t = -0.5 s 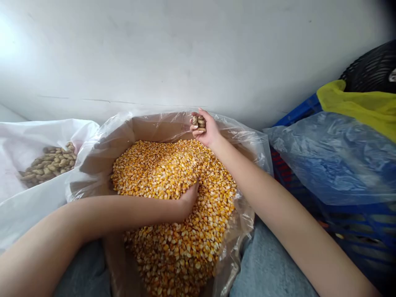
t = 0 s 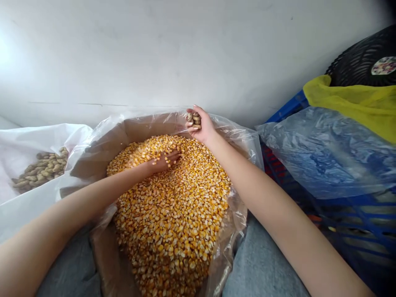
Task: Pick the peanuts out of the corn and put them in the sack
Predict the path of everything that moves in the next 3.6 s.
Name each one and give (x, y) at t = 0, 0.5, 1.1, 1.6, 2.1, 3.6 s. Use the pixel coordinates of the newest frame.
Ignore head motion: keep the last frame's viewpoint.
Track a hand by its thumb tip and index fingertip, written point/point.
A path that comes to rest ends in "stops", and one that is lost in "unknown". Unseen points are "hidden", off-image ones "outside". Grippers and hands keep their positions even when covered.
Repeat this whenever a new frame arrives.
left hand: (171, 162)/(179, 159) (171, 190)/(174, 181) (178, 194)/(179, 186) unknown
right hand: (194, 103)/(186, 110) (188, 104)/(181, 111) (187, 110)/(183, 116) (193, 102)/(185, 107) (196, 97)/(187, 103) (186, 108)/(182, 115)

